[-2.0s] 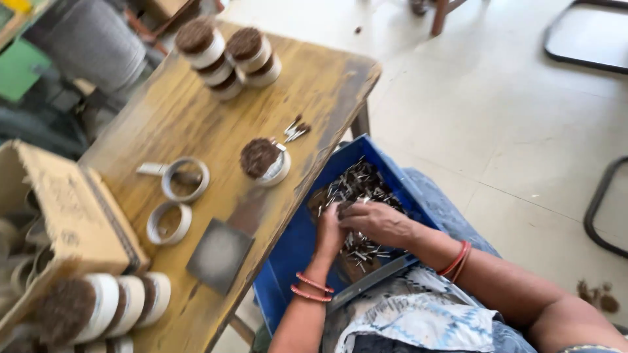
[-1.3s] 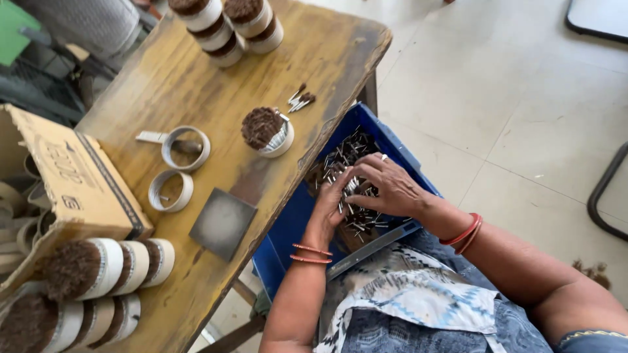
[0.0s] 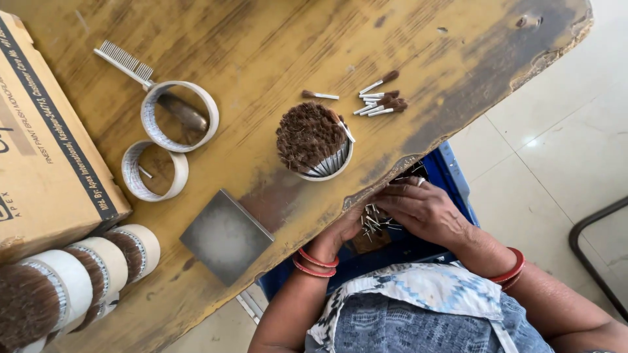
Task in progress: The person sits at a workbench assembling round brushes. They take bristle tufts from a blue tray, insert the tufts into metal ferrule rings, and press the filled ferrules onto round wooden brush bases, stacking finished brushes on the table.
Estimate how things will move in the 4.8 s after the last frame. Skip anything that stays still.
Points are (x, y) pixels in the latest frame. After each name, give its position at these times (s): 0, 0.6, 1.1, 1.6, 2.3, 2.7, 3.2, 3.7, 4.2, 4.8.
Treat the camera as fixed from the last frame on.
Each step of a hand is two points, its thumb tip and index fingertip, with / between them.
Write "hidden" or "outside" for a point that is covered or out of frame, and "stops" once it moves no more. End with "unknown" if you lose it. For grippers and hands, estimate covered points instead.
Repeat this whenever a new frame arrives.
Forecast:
bunch of brown bristle tufts with metal ferrules: (371, 211) (380, 197) (372, 190) (370, 214) (373, 196) (368, 195) (378, 200) (370, 190) (370, 188) (375, 196)
left hand: (375, 188)/(380, 182) (381, 192)/(386, 183) (377, 193)/(378, 185) (384, 208)/(382, 178) (370, 181)/(379, 177) (384, 198)/(380, 174) (380, 191)/(382, 178) (386, 197)/(382, 175) stops
right hand: (389, 212)/(376, 201) (399, 208)/(397, 196) (382, 230)/(370, 214) (371, 243)/(368, 196) (396, 233)/(379, 224) (387, 214)/(383, 191) (400, 215)/(394, 201) (391, 210)/(386, 198) (392, 210)/(385, 196) (387, 217)/(384, 197)

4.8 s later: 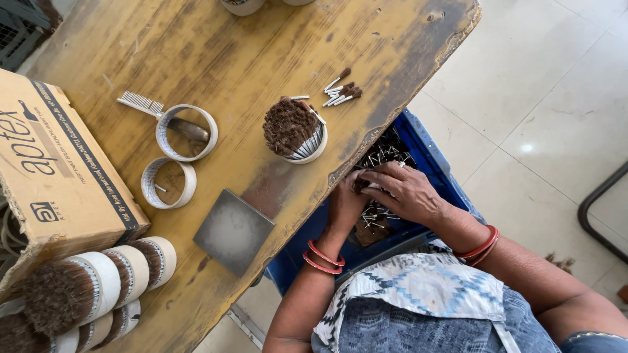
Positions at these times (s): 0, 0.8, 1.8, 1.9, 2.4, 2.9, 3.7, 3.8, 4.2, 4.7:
bunch of brown bristle tufts with metal ferrules: (360, 183) (361, 182) (353, 180) (358, 187) (360, 183) (345, 181) (355, 182) (353, 180) (353, 179) (346, 180)
left hand: (374, 185)/(369, 171) (372, 179)/(370, 168) (366, 186)/(365, 177) (367, 191)/(365, 176) (365, 177)/(363, 164) (379, 196)/(373, 171) (372, 185)/(372, 179) (372, 185)/(374, 177) (367, 181)/(366, 169) (359, 174)/(362, 161)
right hand: (370, 194)/(362, 176) (378, 198)/(371, 190) (366, 195)/(362, 184) (364, 196)/(356, 179) (383, 182)/(379, 170) (374, 215)/(352, 182) (376, 188)/(367, 178) (375, 187)/(367, 178) (377, 185)/(366, 166) (360, 210)/(344, 173)

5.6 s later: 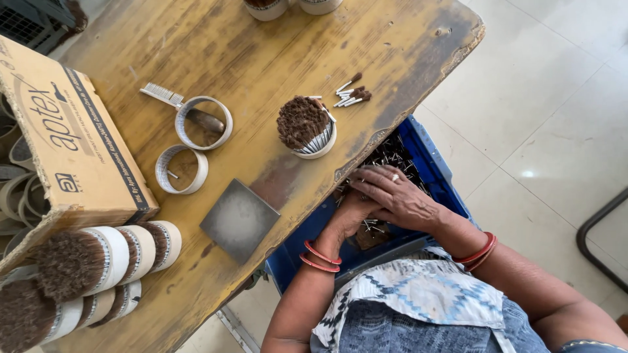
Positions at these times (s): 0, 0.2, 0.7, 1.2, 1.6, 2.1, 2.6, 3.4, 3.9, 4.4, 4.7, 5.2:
bunch of brown bristle tufts with metal ferrules: (351, 188) (361, 187) (381, 192) (383, 191) (363, 188) (350, 202) (260, 155) (225, 152) (252, 164) (268, 152) (294, 151) (295, 149)
left hand: (386, 199)/(385, 179) (368, 188)/(360, 165) (391, 190)/(376, 151) (399, 200)/(386, 161) (387, 195)/(388, 178) (362, 209)/(327, 142) (271, 149)/(275, 142) (237, 144)/(243, 139) (267, 161)/(224, 114) (268, 151)/(228, 106) (310, 191)/(254, 111) (305, 181)/(249, 107)
right hand: (368, 215)/(357, 176) (370, 208)/(360, 172) (387, 180)/(383, 181) (390, 176)/(389, 175) (372, 221)/(369, 173) (358, 217)/(343, 191) (291, 153)/(288, 142) (294, 163)/(286, 154) (241, 187)/(227, 136) (262, 151)/(248, 142) (303, 156)/(296, 156) (310, 154)/(295, 155)

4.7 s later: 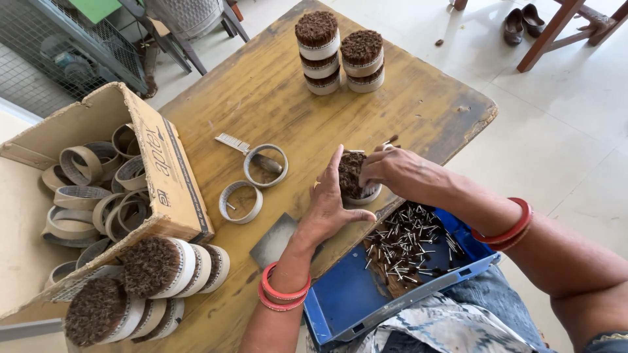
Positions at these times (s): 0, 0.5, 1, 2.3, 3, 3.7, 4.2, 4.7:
bunch of brown bristle tufts with metal ferrules: hidden hidden hidden hidden (394, 222) (399, 221) (407, 225) (398, 224)
left hand: (374, 219)/(336, 147) (371, 209)/(334, 142) (368, 195)/(332, 139) (385, 216)/(387, 200) (402, 219)/(400, 215) (408, 220)/(408, 220) (421, 231)/(406, 219) (426, 244)/(425, 237)
right hand: (373, 186)/(366, 186) (377, 185)/(364, 186) (373, 205)/(359, 154) (397, 211)/(389, 203) (415, 236)/(416, 212) (422, 234)/(425, 229) (431, 280)/(440, 277) (422, 237)/(414, 233)

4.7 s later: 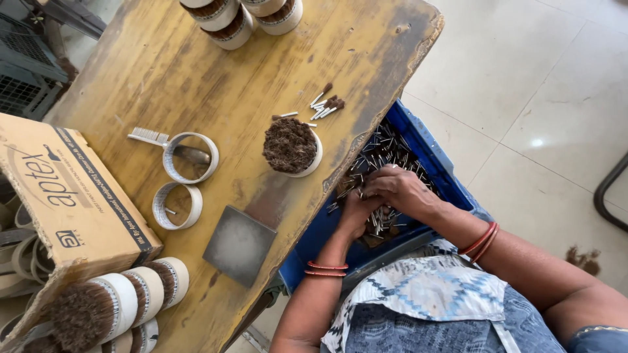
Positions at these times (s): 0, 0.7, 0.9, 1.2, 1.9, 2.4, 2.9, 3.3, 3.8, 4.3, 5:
bunch of brown bristle tufts with metal ferrules: (353, 185) (345, 192) (364, 193) (360, 192) (357, 205) (355, 197) (356, 194) (362, 202) (353, 201) (355, 191) (358, 192)
left hand: (386, 198)/(386, 189) (378, 199)/(371, 188) (369, 183)/(375, 184) (376, 191)/(366, 174) (354, 193)/(359, 179) (375, 199)/(365, 180) (379, 205)/(371, 188) (360, 185)/(371, 181) (342, 180)/(351, 175) (347, 181)/(362, 179) (376, 198)/(375, 187)
right hand: (376, 197)/(367, 195) (366, 205)/(354, 203) (374, 183)/(366, 177) (367, 192)/(362, 183) (351, 223)/(340, 196) (368, 212)/(356, 206) (365, 207)/(353, 186) (367, 211)/(359, 200) (361, 221)/(343, 190) (369, 204)/(357, 195) (367, 203)/(355, 191)

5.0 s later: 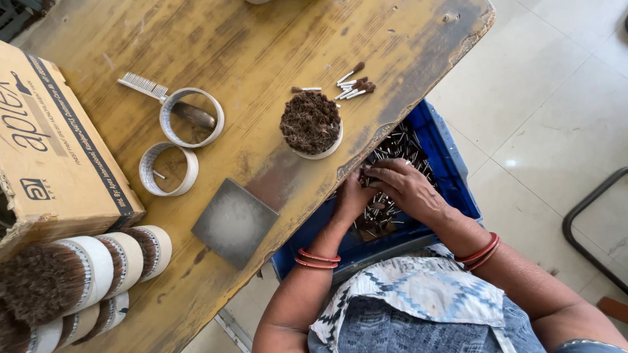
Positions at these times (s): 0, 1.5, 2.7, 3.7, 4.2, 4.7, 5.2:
left hand: (381, 186)/(381, 174) (374, 196)/(371, 179) (376, 176)/(385, 173) (371, 166)/(375, 164) (385, 185)/(387, 177) (371, 167)/(375, 166) (374, 180)/(379, 170)
right hand: (376, 189)/(366, 175) (369, 195)/(360, 174) (371, 199)/(365, 185) (381, 192)/(379, 183) (386, 181)/(381, 173) (391, 188)/(387, 175) (374, 203)/(366, 183)

